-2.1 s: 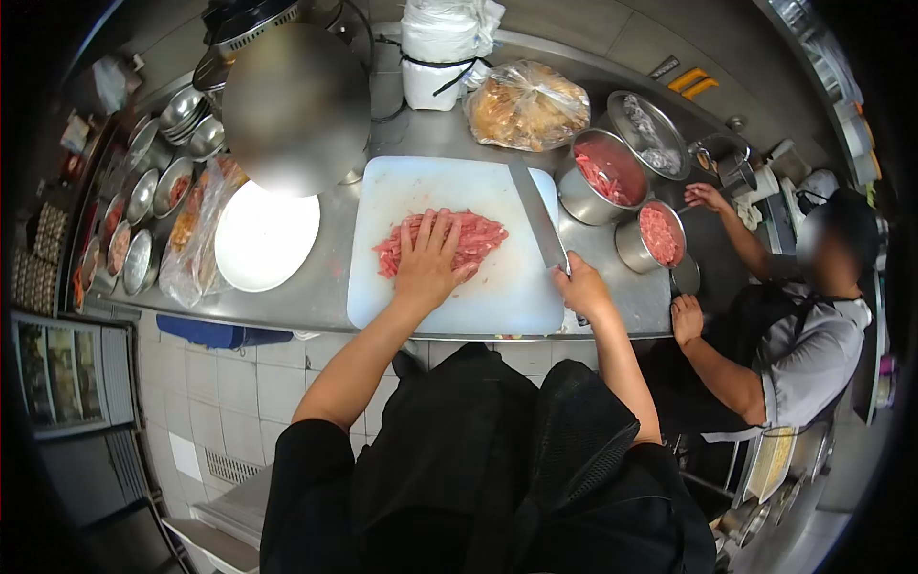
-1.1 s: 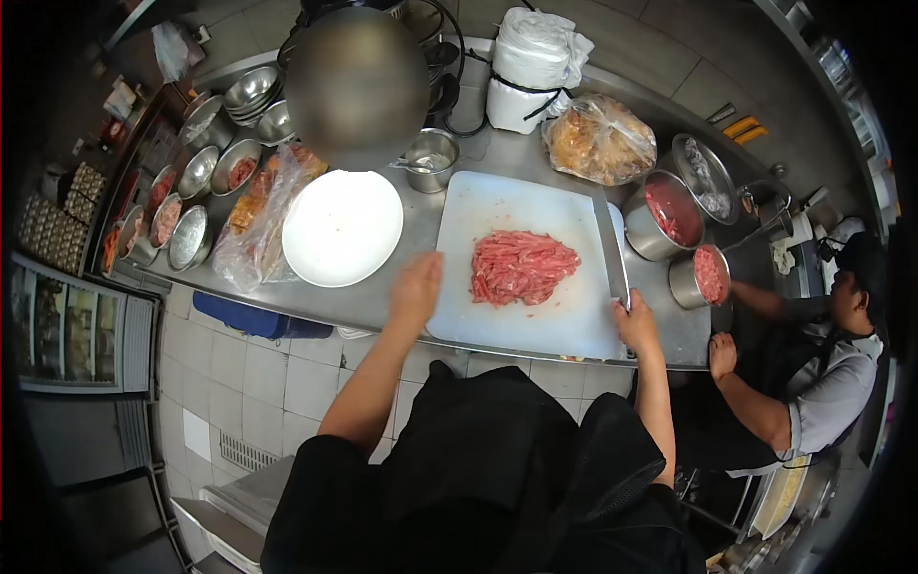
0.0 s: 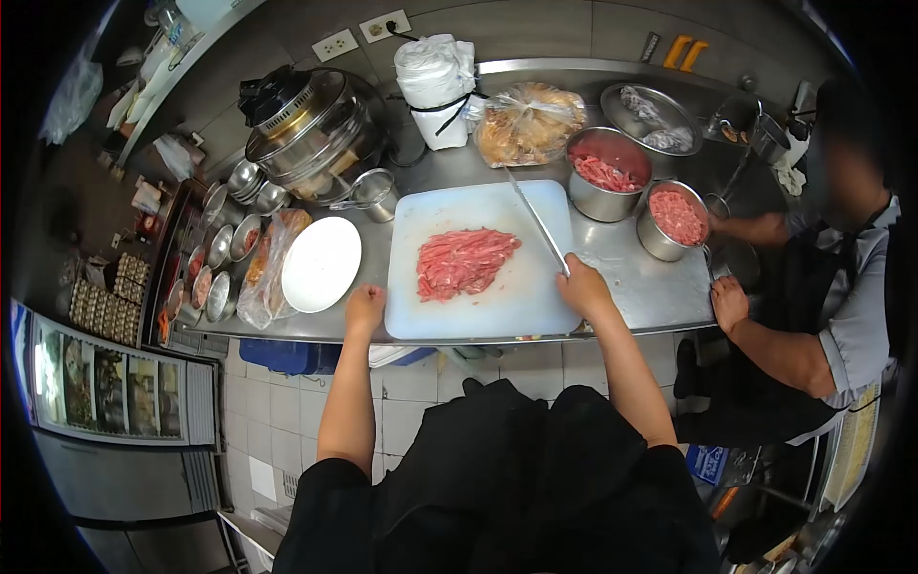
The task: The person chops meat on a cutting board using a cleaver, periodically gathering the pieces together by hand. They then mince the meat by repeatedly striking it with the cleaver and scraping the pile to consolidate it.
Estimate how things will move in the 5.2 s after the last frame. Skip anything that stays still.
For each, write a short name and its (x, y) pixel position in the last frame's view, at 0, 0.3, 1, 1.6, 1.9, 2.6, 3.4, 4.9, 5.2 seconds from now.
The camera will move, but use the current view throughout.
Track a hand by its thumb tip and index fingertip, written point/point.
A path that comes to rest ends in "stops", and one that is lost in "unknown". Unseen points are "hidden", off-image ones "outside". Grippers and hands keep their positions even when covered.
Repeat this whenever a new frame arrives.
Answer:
steel cleaver: (545, 232) (546, 234) (520, 196) (497, 196) (500, 201) (487, 200) (497, 241) (496, 196) (493, 219)
left hand: (383, 291)/(378, 295) (444, 261)/(437, 262) (398, 269)/(392, 261) (363, 299)/(361, 299) (367, 302)/(364, 301) stops
right hand: (559, 275)/(568, 269) (559, 276)/(569, 268) (541, 253)/(554, 247) (514, 239)/(528, 235) (516, 241)/(534, 237) (510, 243)/(524, 238) (514, 272)/(528, 269) (511, 248)/(525, 245) (510, 255)/(524, 255)

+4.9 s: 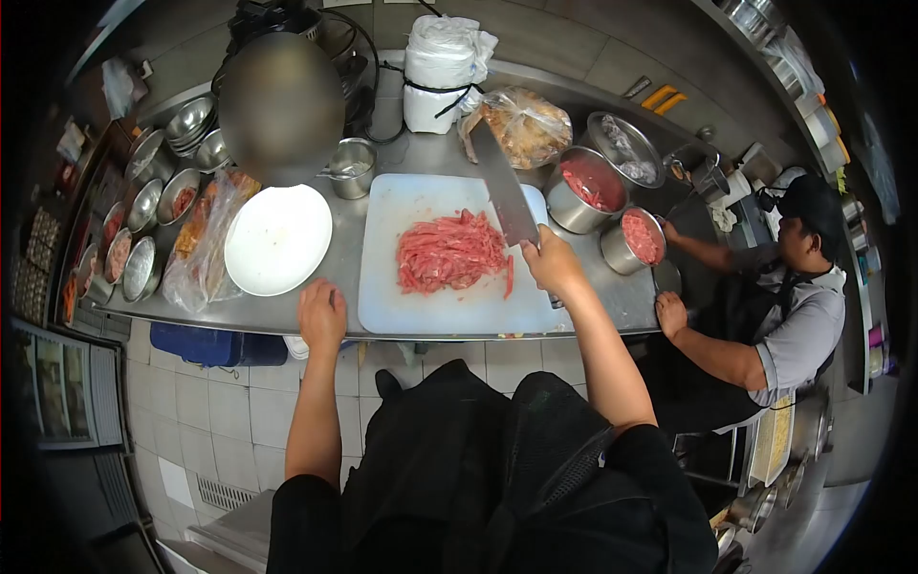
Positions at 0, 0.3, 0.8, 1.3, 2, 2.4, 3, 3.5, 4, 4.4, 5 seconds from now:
steel cleaver: (509, 195) (501, 217) (501, 232) (511, 228) (511, 230) (512, 229) (519, 155) (496, 190) (484, 214) (480, 233) (517, 226)
left hand: (336, 296)/(333, 289) (336, 294)/(333, 287) (335, 294)/(331, 287) (405, 285)/(403, 282) (490, 292)/(477, 288) (456, 233)/(444, 228) (447, 232)/(444, 226) (422, 230)/(414, 219) (349, 277)/(345, 274) (349, 280)/(348, 279) (348, 281)/(347, 282)
right hand: (519, 248)/(527, 247) (517, 255)/(524, 257) (520, 260)/(527, 259) (525, 263)/(530, 262) (525, 263)/(532, 261) (527, 268)/(531, 264) (530, 217)/(536, 221) (511, 246)/(517, 243) (502, 252)/(509, 251) (501, 271)/(506, 271) (522, 262)/(529, 263)

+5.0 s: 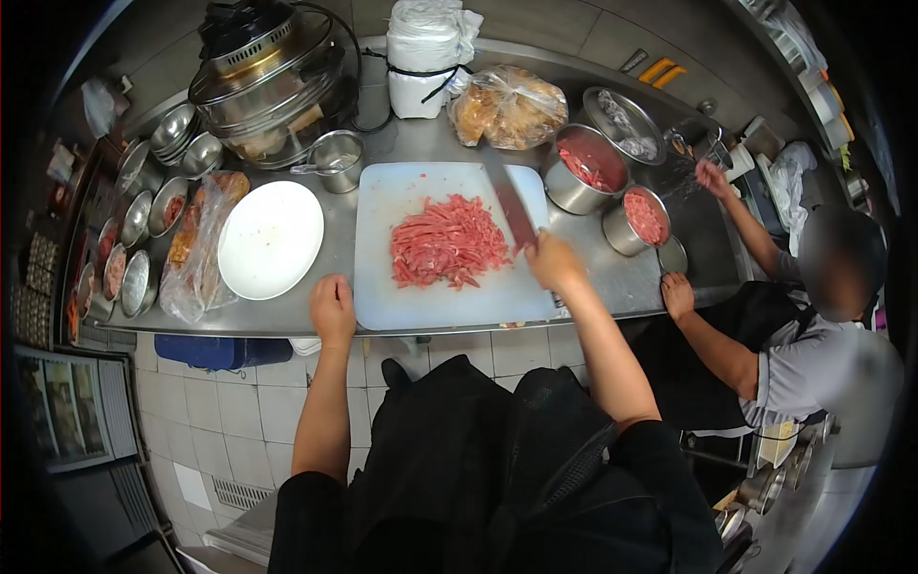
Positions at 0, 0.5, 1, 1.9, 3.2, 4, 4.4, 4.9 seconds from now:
steel cleaver: (514, 211) (504, 201) (501, 126) (471, 192) (455, 209) (472, 203) (474, 224) (461, 224)
right hand: (520, 249)/(528, 250) (524, 244)/(532, 247) (510, 200)/(521, 196) (493, 232)/(500, 229) (478, 244)/(488, 244) (492, 254)/(503, 255) (499, 254)/(510, 258) (482, 254)/(494, 259)

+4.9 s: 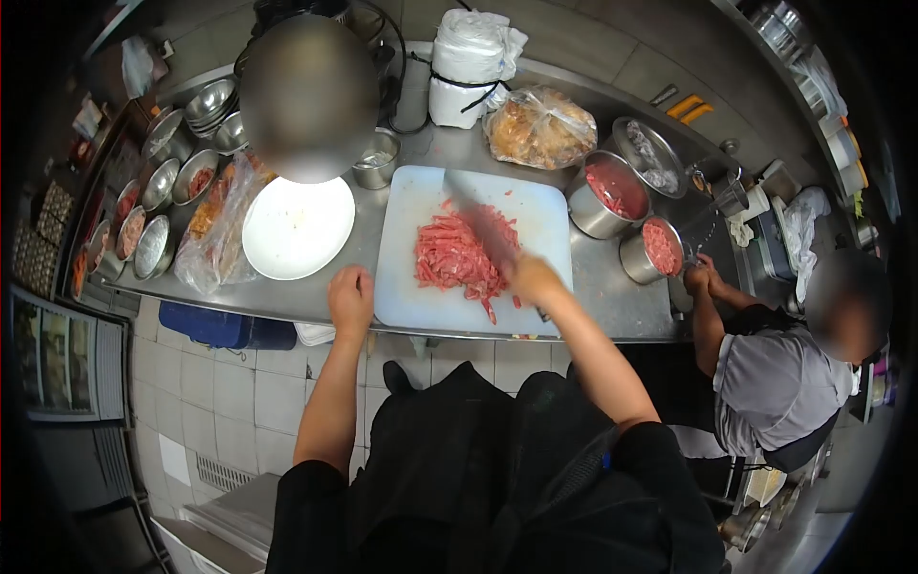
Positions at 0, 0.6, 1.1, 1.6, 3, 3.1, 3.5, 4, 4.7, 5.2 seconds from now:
steel cleaver: (488, 232) (495, 203) (493, 234) (562, 244) (572, 245) (570, 246) (571, 245) (566, 245) (541, 210) (494, 224)
left hand: (364, 273)/(363, 275) (363, 274)/(363, 275) (365, 275)/(363, 273) (503, 328)/(509, 309) (495, 244)/(480, 204) (485, 229)/(456, 194) (511, 267)/(462, 216) (482, 273)/(457, 220) (479, 254)/(455, 219) (367, 274)/(360, 262)
right hand: (505, 264)/(515, 271) (511, 251)/(521, 254) (512, 272)/(521, 278) (554, 282)/(553, 295) (561, 283)/(560, 293) (560, 283)/(559, 293) (559, 284)/(557, 291) (557, 287)/(554, 294) (550, 267)/(557, 268) (511, 263)/(517, 265)

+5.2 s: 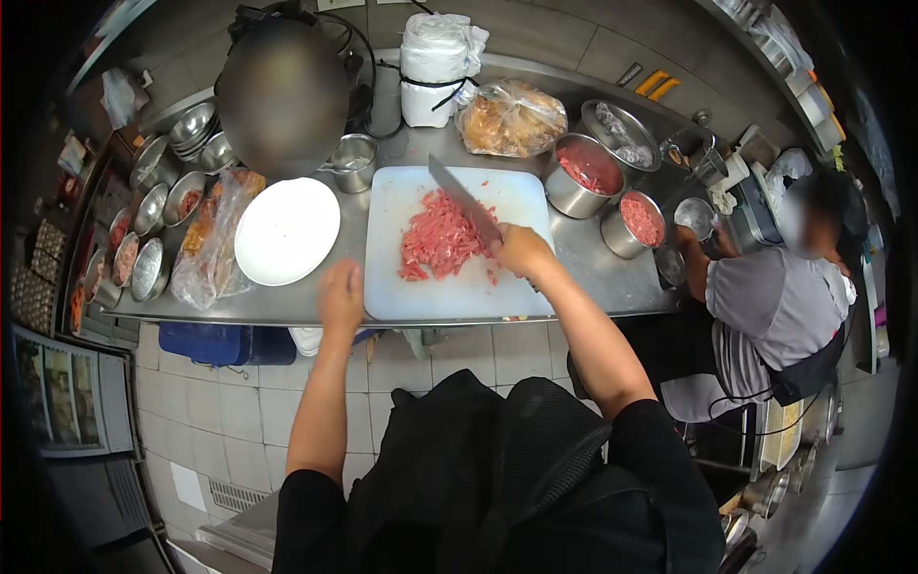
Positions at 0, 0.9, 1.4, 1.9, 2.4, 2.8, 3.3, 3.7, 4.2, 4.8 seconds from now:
steel cleaver: (472, 211) (486, 223) (486, 186) (485, 131) (463, 170) (459, 218) (471, 200) (476, 201) (482, 194) (480, 194)
left hand: (355, 271)/(348, 261) (345, 281)/(337, 274) stops
right hand: (492, 246)/(499, 248) (503, 253)/(513, 256) (504, 227)/(513, 233) (496, 193)/(502, 194) (485, 212)/(494, 215) (478, 244)/(495, 250) (493, 232)/(506, 240) (493, 245)/(506, 252) (501, 234)/(512, 242) (499, 230)/(512, 237)

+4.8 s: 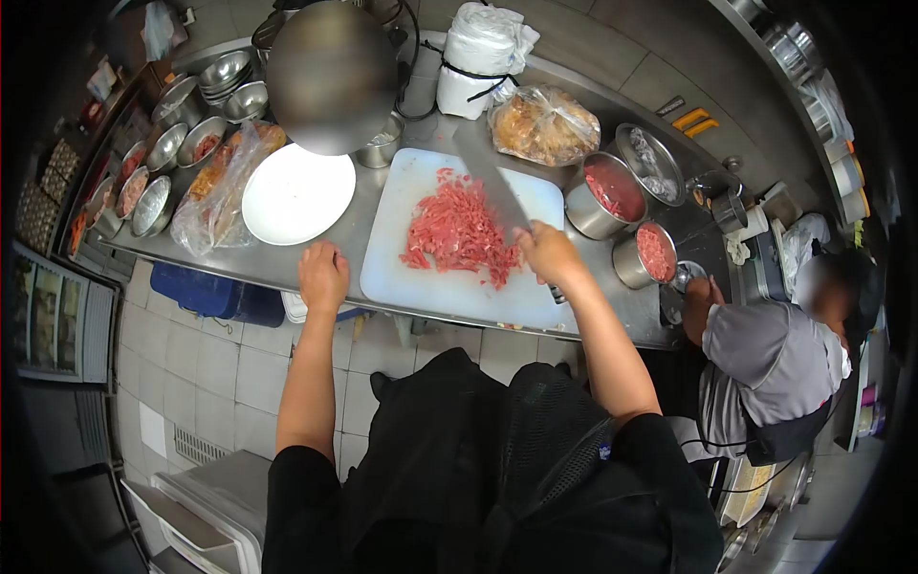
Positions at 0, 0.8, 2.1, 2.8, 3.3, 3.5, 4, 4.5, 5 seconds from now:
steel cleaver: (501, 194) (457, 209) (483, 191) (479, 218) (498, 191) (487, 207) (449, 213) (455, 208) (465, 177)
right hand: (513, 234)/(524, 243) (476, 234)/(490, 237) (495, 233)/(507, 244) (500, 248)/(514, 258) (506, 236)/(516, 245) (506, 238)/(519, 248) (476, 248)/(490, 255) (482, 240)/(496, 247) (486, 219)/(497, 226)

